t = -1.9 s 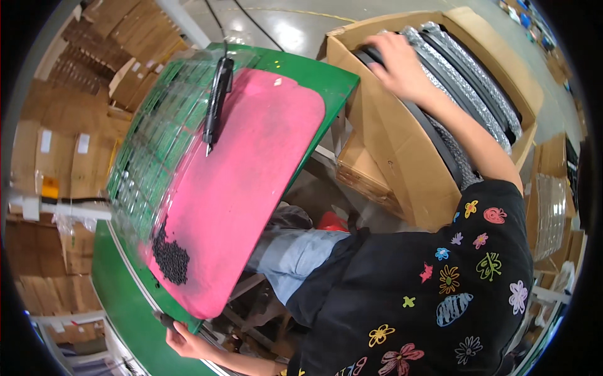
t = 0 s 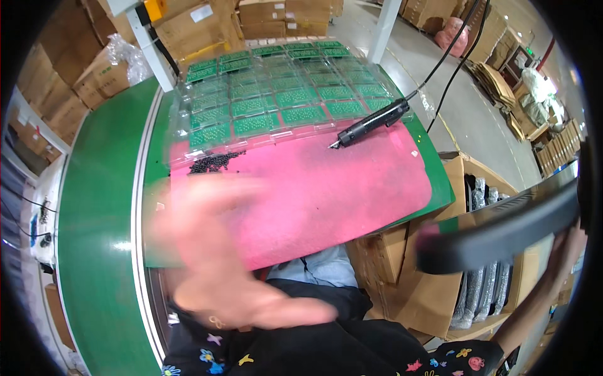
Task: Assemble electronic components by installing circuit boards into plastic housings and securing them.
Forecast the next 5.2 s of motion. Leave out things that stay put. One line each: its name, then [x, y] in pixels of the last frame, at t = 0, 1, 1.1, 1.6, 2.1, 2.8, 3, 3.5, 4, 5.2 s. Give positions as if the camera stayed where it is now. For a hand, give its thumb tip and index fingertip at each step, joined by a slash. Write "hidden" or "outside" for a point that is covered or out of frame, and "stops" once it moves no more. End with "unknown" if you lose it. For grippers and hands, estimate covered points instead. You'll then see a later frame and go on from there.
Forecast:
black plastic housing: [509, 226] [341, 194] [340, 196] [325, 204] [317, 208] [309, 211] stops
green circuit board: hidden hidden hidden [318, 48] [290, 46] [298, 158] [304, 172] [314, 211] [306, 199] [305, 203]
left hand: [334, 330]/[234, 213] [292, 183]/[287, 168] [294, 184]/[290, 174] [286, 196]/[282, 184] [278, 194]/[276, 188] [269, 183]/[273, 143] [281, 195]/[281, 152] [293, 239]/[295, 201] [284, 228]/[284, 193] [292, 228]/[282, 201]

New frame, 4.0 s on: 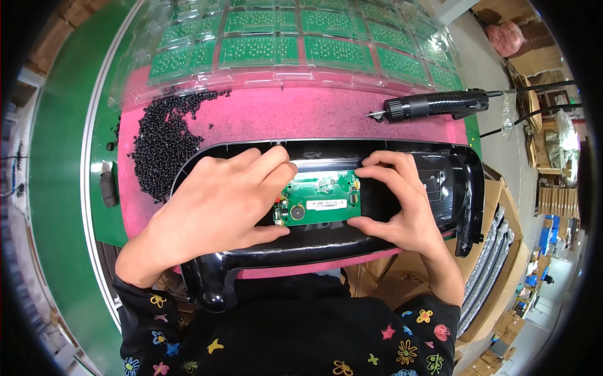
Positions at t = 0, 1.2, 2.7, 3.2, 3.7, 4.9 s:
black electric screwdriver: [435, 104] [435, 104] [433, 172] [451, 198] [450, 213] [457, 204]
bunch of small black screws: hidden hidden [302, 165] [326, 172] [320, 185] [344, 183]
left hand: [273, 223]/[286, 174] [285, 223]/[280, 183] [285, 166]/[287, 153] [289, 176]/[289, 161] [290, 192]/[290, 175] [287, 223]/[289, 206]
right hand: [360, 218]/[364, 173] [364, 220]/[368, 164] [530, 184]/[521, 148] [542, 239]/[546, 198] [534, 262]/[542, 215] [489, 236]/[488, 176]

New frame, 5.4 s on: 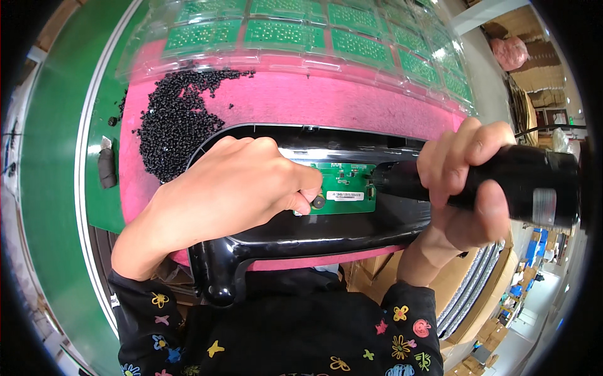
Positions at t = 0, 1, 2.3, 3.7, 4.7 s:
black plastic housing: [334, 207] [334, 207] [310, 219] [323, 211] [305, 216]
black electric screwdriver: [476, 181] [477, 193] [419, 177] [463, 222] [404, 273]
left hand: [306, 207]/[306, 193] [326, 191]/[322, 169] [315, 140]/[305, 125] [331, 185]/[333, 172] [332, 156]/[320, 144]
right hand: [495, 194]/[480, 138] [561, 198]/[545, 161] [424, 194]/[399, 118] [533, 295]/[541, 236] [387, 359]/[391, 269]

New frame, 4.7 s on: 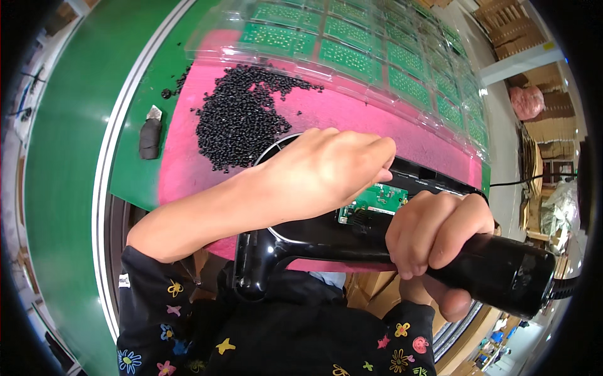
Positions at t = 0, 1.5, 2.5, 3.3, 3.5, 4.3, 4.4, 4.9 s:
black plastic housing: [353, 221] [362, 220] [392, 229] [372, 219] [369, 221] [422, 219] [420, 126] [94, 86]
green circuit board: [373, 202] [373, 202] [373, 202] [373, 202] [373, 202] [368, 219] [288, 154] [126, 121]
black electric screwdriver: [452, 254] [473, 257] [486, 254] [481, 242] [485, 201] [468, 164] stops
left hand: [382, 174]/[375, 162] [365, 212]/[365, 193] [381, 216]/[381, 170] [356, 140]/[360, 122] [342, 158]/[339, 135] [257, 154]/[281, 138] [160, 118]/[162, 97] [52, 155]/[59, 147]
right hand: [437, 325]/[444, 251] [511, 332]/[518, 262] [517, 287]/[507, 243] [504, 273]/[486, 224] [523, 198]/[499, 184] [527, 269]/[509, 278] [516, 273]/[501, 278] [461, 262]/[479, 258]

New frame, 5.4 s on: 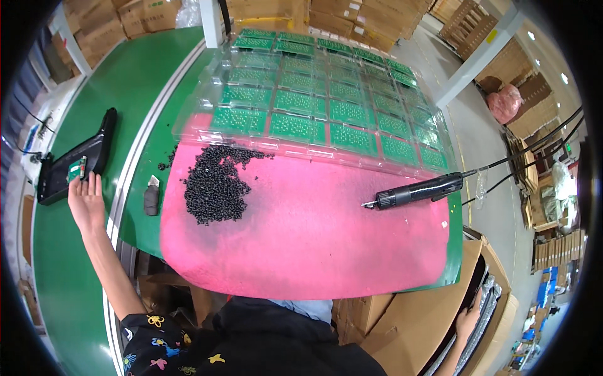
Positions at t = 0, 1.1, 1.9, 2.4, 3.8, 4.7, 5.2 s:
black plastic housing: [79, 162] hidden [94, 227] stops
green circuit board: [76, 170] hidden [91, 235] stops
black plastic housing: [466, 301] [468, 320] [360, 269] [346, 253] [323, 252] stops
green circuit board: hidden hidden hidden hidden [346, 225] [324, 237] [320, 232]
left hand: [74, 176]/[80, 175] [112, 157]/[115, 149] [334, 240]/[334, 214] [307, 204]/[297, 193] [303, 227]/[329, 187] [288, 252]/[309, 217] [287, 251]/[308, 213]
right hand: [469, 308]/[484, 286] [495, 328]/[510, 300] [380, 244]/[383, 230] [321, 85]/[321, 69] [394, 225]/[394, 210] [352, 259]/[362, 232] [349, 257]/[357, 228]

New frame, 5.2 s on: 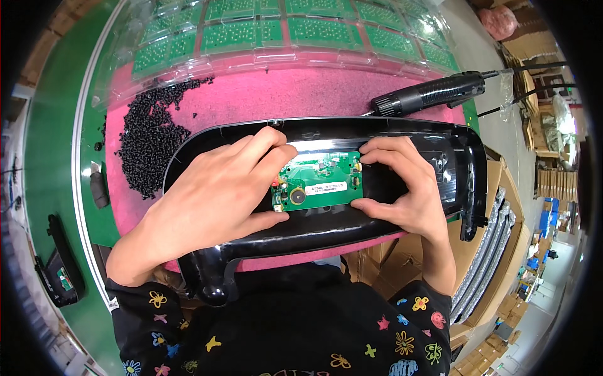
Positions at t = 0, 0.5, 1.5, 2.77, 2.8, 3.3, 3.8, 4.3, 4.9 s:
black electric screwdriver: [428, 95] [428, 95] [428, 95] [406, 47] [410, 45] [362, 88] [394, 106] [384, 121] [443, 144]
green circuit board: [318, 180] [307, 178] [291, 177] [260, 173] [260, 173] [260, 173] [260, 173] [260, 173] [271, 172]
bunch of small black screws: hidden hidden hidden [185, 107] [185, 105] [236, 140] [233, 133] [230, 137] [299, 155]
left hand: [276, 214]/[293, 153] [270, 211]/[285, 151] [266, 209]/[277, 150] [178, 111]/[182, 100] [179, 109]/[183, 97] [222, 141]/[226, 125] [241, 159]/[244, 146] [242, 148]/[244, 135] [253, 184]/[252, 169]
right hand: [364, 202]/[370, 161] [361, 201]/[367, 159] [359, 199]/[364, 154] [415, 19]/[402, 3] [427, 17]/outside [503, 57]/outside [539, 141]/[493, 18] [521, 191]/[483, 13] [536, 158]/[486, 59]

